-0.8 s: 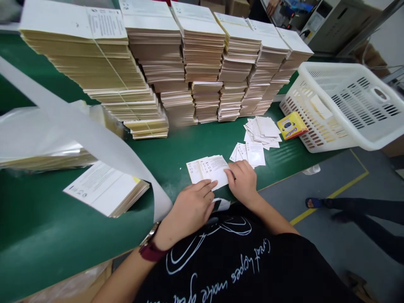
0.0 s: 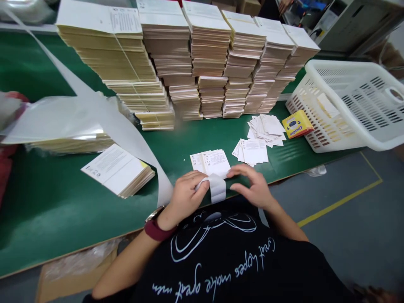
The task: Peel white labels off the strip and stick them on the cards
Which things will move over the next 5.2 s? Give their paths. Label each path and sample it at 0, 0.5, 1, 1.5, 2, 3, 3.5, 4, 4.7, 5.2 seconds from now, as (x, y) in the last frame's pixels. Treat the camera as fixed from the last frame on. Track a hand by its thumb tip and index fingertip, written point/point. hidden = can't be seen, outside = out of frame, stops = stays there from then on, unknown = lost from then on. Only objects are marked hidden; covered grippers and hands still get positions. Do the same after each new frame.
long white label strip: (129, 139) (129, 136) (121, 139) (118, 134) (122, 136) (123, 137) (120, 134) (121, 134) (123, 130) (123, 135)
white printed card: (217, 162) (217, 162) (217, 162) (217, 162) (221, 165) (250, 151) (250, 151) (250, 151) (250, 151) hidden
white printed card: hidden hidden hidden hidden hidden (214, 163) (214, 163) (214, 163) (229, 156) (253, 151)
small white label: hidden (218, 191) (225, 170) (218, 169) (223, 170) hidden hidden hidden hidden hidden
small white label: hidden hidden hidden hidden hidden (235, 179) (215, 169) (217, 168) (230, 161) hidden
left hand: (208, 179)/(211, 187) (208, 189)/(216, 186) (207, 190)/(213, 190) (206, 191)/(213, 189) (209, 191)/(211, 190) (209, 189)/(211, 191) (207, 192)/(211, 193) (209, 193)/(214, 192) (214, 192)/(209, 196) (206, 187)/(209, 187)
right hand: (232, 182)/(232, 169) (224, 189)/(220, 188) (233, 164)/(232, 163) (224, 164)/(226, 157) (229, 160)/(231, 165) (243, 174)/(239, 177) (219, 164)/(219, 167) (223, 158)/(225, 150) (239, 154)/(242, 137) (218, 189)/(217, 183)

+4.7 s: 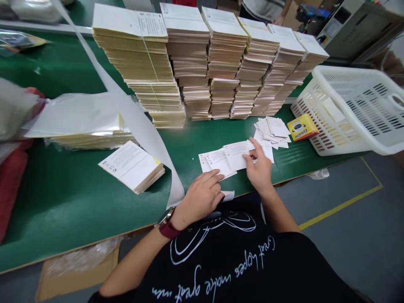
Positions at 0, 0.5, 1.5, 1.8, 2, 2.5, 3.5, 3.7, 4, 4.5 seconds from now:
long white label strip: (140, 126) (142, 131) (140, 133) (140, 132) (141, 131) (141, 129) (142, 136) (139, 134) (141, 140) (138, 135)
white printed card: (237, 156) (261, 152) (261, 152) (261, 152) (261, 152) (261, 152) hidden hidden hidden hidden
white printed card: (219, 163) (219, 163) (219, 163) (219, 163) (219, 163) (225, 160) (257, 151) stops
small white label: hidden (227, 183) (223, 167) (222, 167) (224, 167) (227, 166) hidden hidden hidden hidden
left hand: (223, 190)/(218, 194) (217, 184)/(220, 185) (218, 193)/(220, 191) (218, 193)/(220, 191) (217, 194)/(220, 191) (215, 193)/(220, 191) (210, 187)/(213, 192) (209, 185)/(213, 185) (218, 197)/(219, 197) (230, 192)/(224, 206)
right hand: (248, 153)/(251, 137) (228, 187)/(227, 181) (225, 160)/(226, 162) (226, 160)/(227, 157) (229, 158)/(232, 149) (233, 160)/(236, 164) (243, 172)/(241, 160) (228, 188)/(226, 187) (229, 189)/(228, 190) (240, 189)/(239, 185)

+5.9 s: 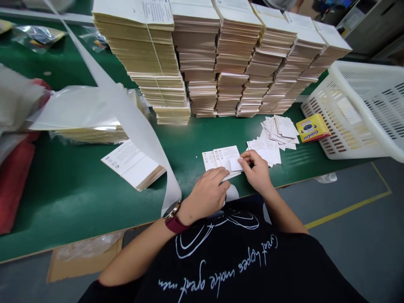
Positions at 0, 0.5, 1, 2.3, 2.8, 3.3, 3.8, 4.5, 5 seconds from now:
long white label strip: (136, 128) (131, 126) (136, 127) (100, 189) (153, 207) (164, 211) (153, 215) (156, 201) (175, 205)
white printed card: (229, 158) (229, 158) (231, 160) (267, 152) stops
small white label: hidden hidden hidden hidden hidden hidden hidden (256, 193) (300, 161)
right hand: (242, 159)/(242, 159) (236, 159)/(236, 152) (236, 157)/(241, 159) (250, 234)/(245, 229) (273, 218)/(266, 208) (276, 200)/(267, 192) (257, 185)/(251, 168) (268, 188)/(269, 190) (273, 200)/(297, 172)

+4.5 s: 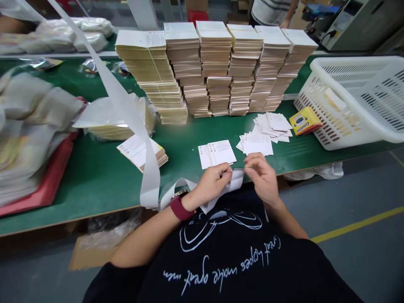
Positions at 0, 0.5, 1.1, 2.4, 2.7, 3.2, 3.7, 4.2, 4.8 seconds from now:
long white label strip: (150, 173) (161, 171) (150, 146) (147, 142) (140, 134) (137, 128) (135, 129) (131, 130) (135, 129)
small white label: (238, 173) (274, 141) (250, 145) (244, 144) (229, 144) (255, 134) (221, 132) (220, 131) (235, 120)
small white label: hidden hidden hidden hidden (224, 169) (242, 152) (222, 154) (221, 157) (225, 155)
left hand: (231, 175)/(230, 180) (245, 170)/(242, 177) (233, 176)/(228, 188) (220, 176)/(226, 174) (218, 166)/(226, 166) (212, 167)/(217, 170) (212, 174)/(218, 174) (210, 176)/(219, 172) (210, 178)/(218, 174)
right hand: (247, 168)/(248, 169) (253, 179)/(272, 152) (244, 173)/(255, 156) (237, 167)/(242, 153) (232, 165)/(232, 149) (249, 150)/(254, 140) (226, 150)/(225, 136) (227, 149)/(225, 136) (231, 148)/(234, 128)

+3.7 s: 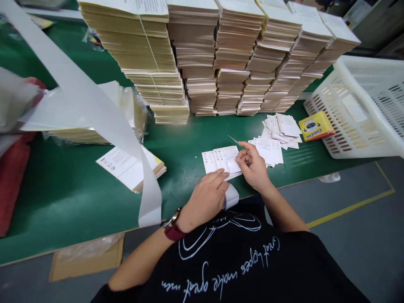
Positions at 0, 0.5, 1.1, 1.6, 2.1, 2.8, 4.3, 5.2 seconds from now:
white printed card: (227, 159) (227, 159) (233, 160) (237, 159) (267, 153) (267, 153) hidden hidden
white printed card: hidden hidden hidden hidden (234, 161) (232, 161) (270, 152) (270, 152)
small white label: (232, 139) (230, 136) (250, 126) (257, 123) (282, 138) (234, 166) hidden hidden
small white label: hidden hidden hidden hidden hidden hidden (224, 191) (233, 166)
right hand: (238, 160)/(237, 144) (237, 158)/(235, 142) (243, 158)/(248, 135) (246, 157)/(246, 137) (278, 148)/(280, 138) (239, 160)/(239, 161) (229, 191)/(225, 182) (237, 161)/(238, 163)

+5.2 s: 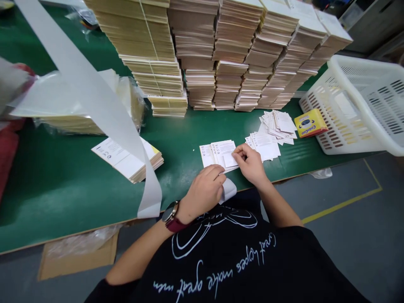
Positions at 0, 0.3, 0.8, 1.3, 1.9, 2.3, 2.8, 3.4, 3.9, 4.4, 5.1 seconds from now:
long white label strip: (120, 125) (116, 128) (115, 126) (111, 128) (114, 128) (112, 127) (116, 126) (110, 127) (112, 126) (116, 125) (120, 123)
white printed card: (225, 154) (225, 154) (227, 154) (228, 156) (266, 147) (266, 147) (266, 147) (266, 147) (266, 147) hidden hidden
white printed card: hidden hidden hidden hidden (226, 154) (226, 154) (226, 154) (226, 154) (230, 152) (263, 146) (263, 147)
small white label: hidden hidden hidden hidden hidden (230, 180) (231, 159) (229, 161) (232, 158) hidden hidden
left hand: (218, 182)/(223, 184) (219, 183)/(226, 183) (219, 183)/(226, 181) (219, 183)/(228, 179) (216, 174)/(222, 175) (220, 180)/(228, 177) (220, 179)/(225, 176) (221, 179)/(225, 177) (221, 180)/(225, 176) (217, 175)/(221, 176) (220, 178)/(227, 179)
right hand: (234, 154)/(235, 156) (232, 154)/(235, 151) (236, 153)/(239, 154) (237, 152)/(241, 142) (243, 169)/(242, 157) (238, 177)/(236, 180) (235, 152)/(236, 154) (230, 152)/(239, 145) (236, 152)/(236, 144) (258, 149)/(266, 132) (236, 176)/(233, 179)

